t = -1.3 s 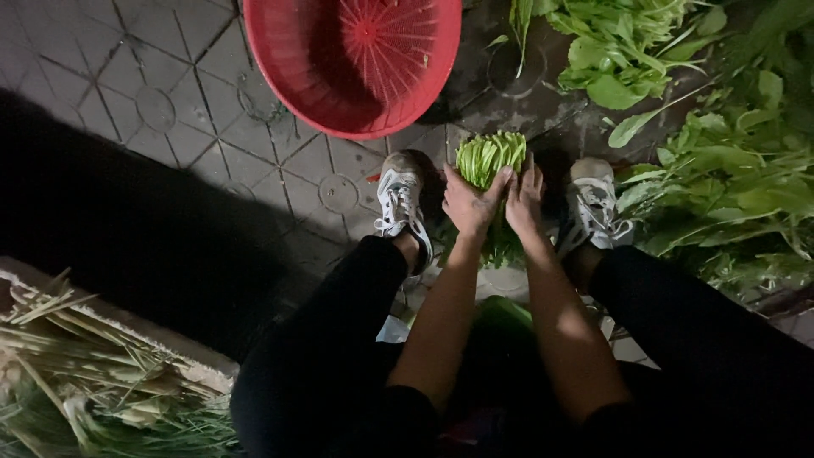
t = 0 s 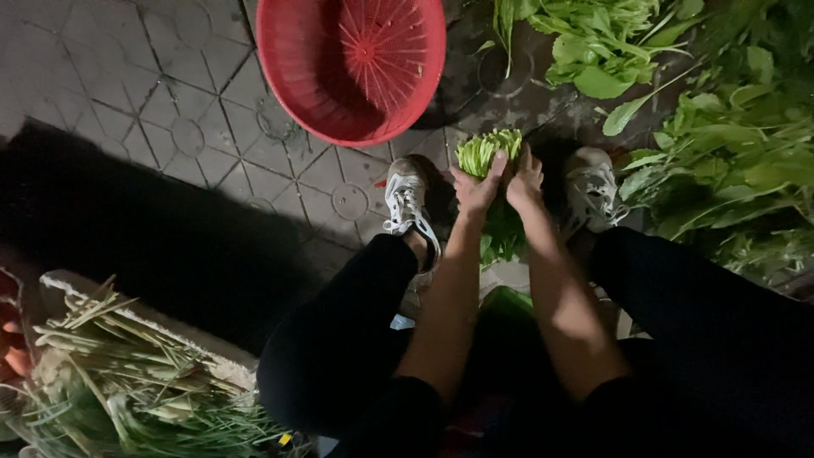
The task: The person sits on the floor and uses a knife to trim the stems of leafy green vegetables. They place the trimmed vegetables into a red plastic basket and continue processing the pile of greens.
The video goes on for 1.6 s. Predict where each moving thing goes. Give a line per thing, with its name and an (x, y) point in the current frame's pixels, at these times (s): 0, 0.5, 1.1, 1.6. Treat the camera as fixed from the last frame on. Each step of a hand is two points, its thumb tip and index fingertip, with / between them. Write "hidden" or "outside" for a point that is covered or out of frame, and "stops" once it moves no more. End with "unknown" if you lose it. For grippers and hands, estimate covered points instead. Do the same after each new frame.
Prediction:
left hand: (505, 157)/(451, 168) (534, 156)/(465, 163) (528, 167)/(462, 168) (528, 166)/(472, 169)
right hand: (502, 153)/(526, 146) (542, 157)/(539, 151) (536, 162)/(525, 158) (544, 155)/(539, 141)

